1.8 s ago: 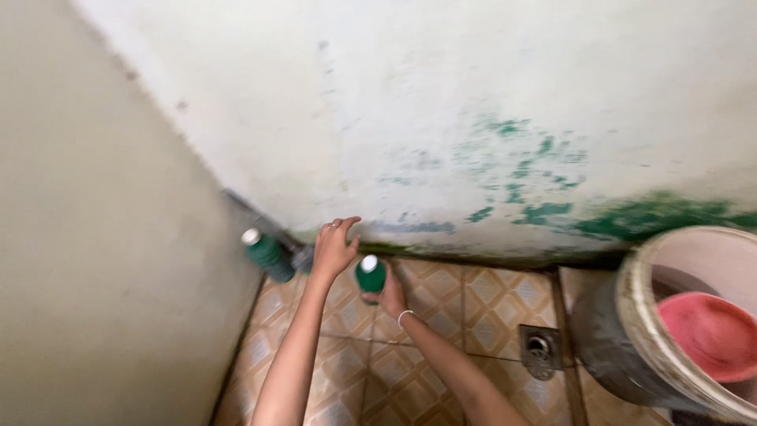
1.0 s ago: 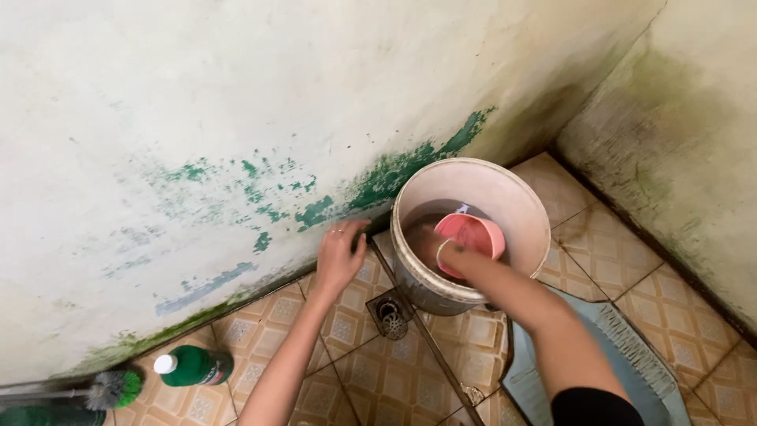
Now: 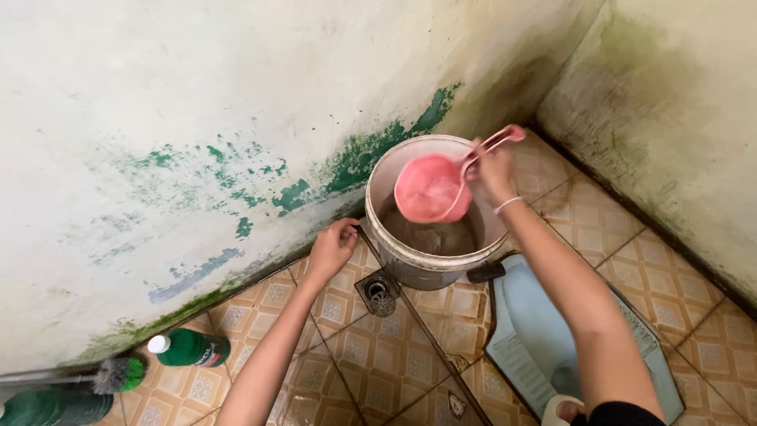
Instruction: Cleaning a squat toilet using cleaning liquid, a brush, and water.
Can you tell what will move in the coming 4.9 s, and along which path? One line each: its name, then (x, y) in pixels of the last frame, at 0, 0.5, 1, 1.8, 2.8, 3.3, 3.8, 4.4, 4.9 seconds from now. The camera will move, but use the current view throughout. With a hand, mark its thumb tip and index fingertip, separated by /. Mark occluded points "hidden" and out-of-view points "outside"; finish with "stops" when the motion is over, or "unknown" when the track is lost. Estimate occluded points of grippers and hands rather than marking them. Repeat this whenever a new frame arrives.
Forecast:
pink plastic water dipper: (433, 189) (320, 235) (276, 280) (296, 271) (349, 289) (335, 282) (302, 257) (299, 243) (486, 208)
small dark hand scrub brush: (485, 272) (485, 272) (485, 272) (485, 272) (480, 282) (385, 325) (348, 300) (363, 344) (541, 314)
left hand: (353, 235)/(356, 222) (319, 267)/(323, 257) (310, 291)/(312, 289) (287, 276)/(285, 273) (340, 260)/(342, 268) (340, 263)/(340, 263) (335, 269)/(330, 259) (316, 230)/(312, 217) (453, 182)/(447, 177)
right hand: (474, 143)/(473, 151) (376, 156)/(383, 162) (300, 231)/(311, 234) (300, 232)/(309, 222) (486, 288)/(477, 268) (380, 318)/(377, 298) (354, 286)/(344, 287) (370, 352)/(360, 333) (536, 332)/(528, 323)

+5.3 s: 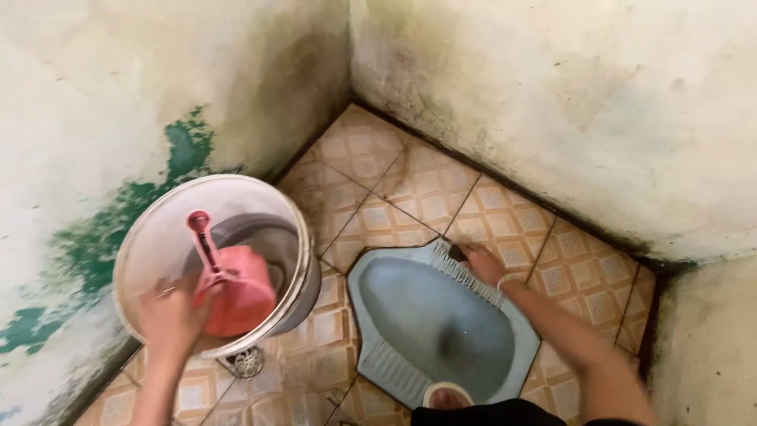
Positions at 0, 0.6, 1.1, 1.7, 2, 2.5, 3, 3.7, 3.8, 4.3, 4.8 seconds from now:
pink plastic water dipper: (234, 291) (243, 277) stops
small dark hand scrub brush: (457, 252) (454, 234) (433, 227) (425, 240) (397, 247) (403, 249) (403, 250) (415, 244) (397, 245) (393, 244) (390, 243)
left hand: (219, 291)/(198, 278) (177, 294)/(167, 285) (195, 280)/(185, 268) (344, 240)/(309, 205) (345, 239)/(310, 205) (341, 240)/(304, 207) (339, 240)/(304, 206) (338, 243)/(304, 210) (339, 243)/(304, 210) (338, 241)/(309, 208) (354, 237)/(349, 200)
right hand: (462, 265)/(459, 244) (452, 244)/(454, 231) (432, 238)/(436, 222) (424, 252)/(421, 239) (400, 262)/(395, 242) (406, 264)/(400, 244) (409, 265)/(402, 246) (415, 256)/(407, 237) (399, 258)/(390, 239) (396, 257)/(387, 240) (394, 255)/(384, 237)

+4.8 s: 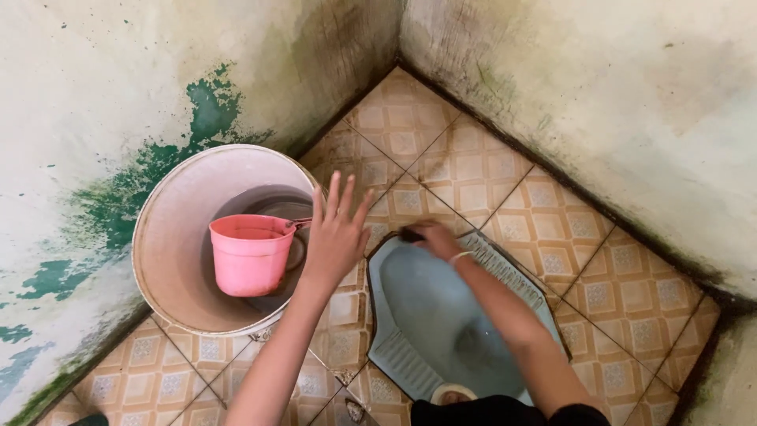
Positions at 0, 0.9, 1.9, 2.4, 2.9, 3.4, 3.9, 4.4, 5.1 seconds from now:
small dark hand scrub brush: (410, 234) (385, 244) (365, 268) (406, 237) (451, 239) (484, 228) (469, 230) (446, 237) (469, 230)
left hand: (369, 230)/(368, 190) (361, 211)/(353, 174) (364, 210)/(357, 172) stops
right hand: (413, 245)/(405, 224) (386, 252)/(384, 240) (373, 268)/(364, 259) (409, 251)/(407, 232) (452, 244)/(451, 235) (474, 237)/(478, 224) (468, 240)/(474, 225) (448, 248)/(449, 228) (469, 240)/(472, 228)

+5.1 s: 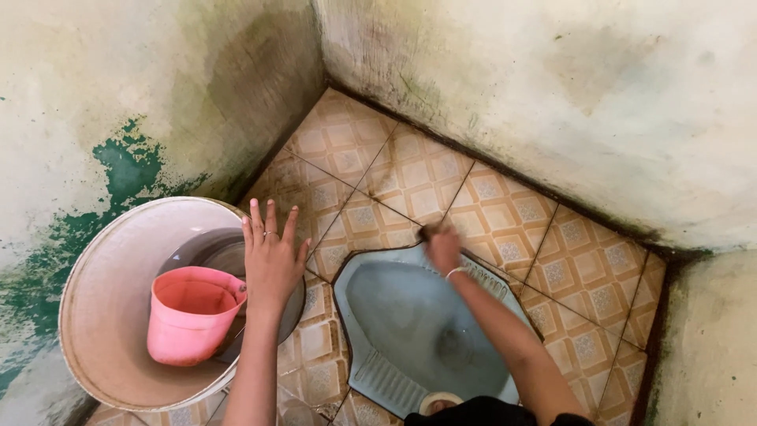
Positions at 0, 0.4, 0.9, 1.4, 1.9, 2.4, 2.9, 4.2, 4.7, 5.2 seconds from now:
small dark hand scrub brush: (426, 234) (484, 256) (440, 243) (419, 254) (447, 238) (425, 254) (430, 244) (430, 250) (433, 253) (449, 243)
right hand: (428, 244)/(428, 232) (481, 266)/(478, 243) (439, 252)/(436, 233) (422, 261)/(414, 242) (443, 250)/(447, 229) (430, 263)/(426, 239) (433, 258)/(431, 238) (435, 259)/(437, 235) (437, 266)/(434, 244) (451, 256)/(448, 233)

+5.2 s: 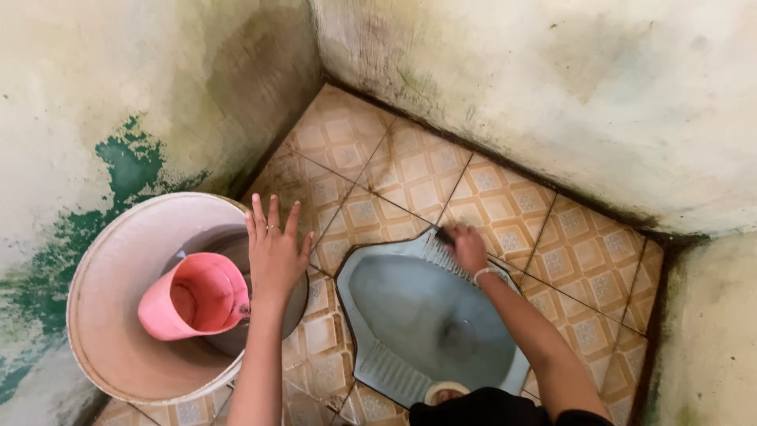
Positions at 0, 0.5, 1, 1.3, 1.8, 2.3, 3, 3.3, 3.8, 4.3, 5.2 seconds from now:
small dark hand scrub brush: (445, 235) (437, 251) (450, 232) (449, 234) (440, 246) (451, 243) (450, 240) (441, 258) (458, 237) (452, 247) (482, 253)
right hand: (447, 248)/(444, 225) (439, 266)/(435, 241) (448, 243)/(449, 222) (447, 244)/(449, 222) (440, 257)/(436, 233) (455, 255)/(450, 231) (453, 255)/(448, 229) (446, 272)/(438, 249) (453, 249)/(457, 222) (454, 258)/(450, 236) (478, 264)/(481, 240)

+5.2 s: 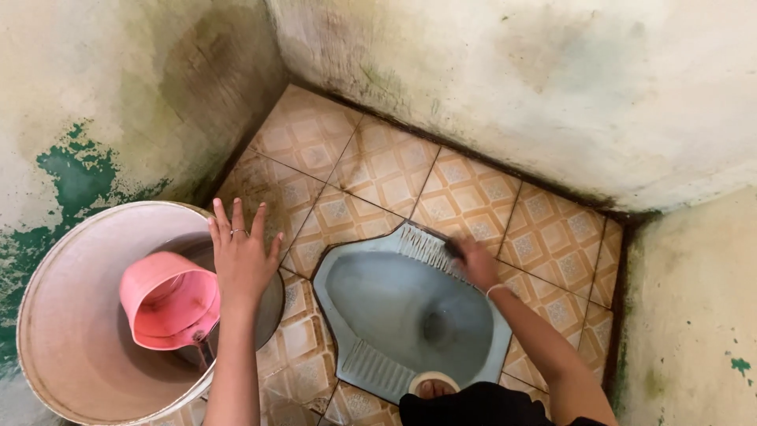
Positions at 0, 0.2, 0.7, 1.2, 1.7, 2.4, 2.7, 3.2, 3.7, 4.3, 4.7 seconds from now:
small dark hand scrub brush: (454, 248) (453, 266) (470, 270) (497, 273) (497, 303) (493, 247) (464, 228) (453, 226) (461, 224) (445, 217) (447, 203)
right hand: (451, 260)/(453, 236) (450, 280)/(450, 253) (467, 283)/(467, 258) (493, 283)/(497, 257) (497, 317)/(490, 291) (487, 255)/(495, 238) (463, 239)/(463, 220) (451, 237)/(454, 217) (461, 236)/(463, 218) (448, 225)/(450, 219) (446, 212)/(452, 204)

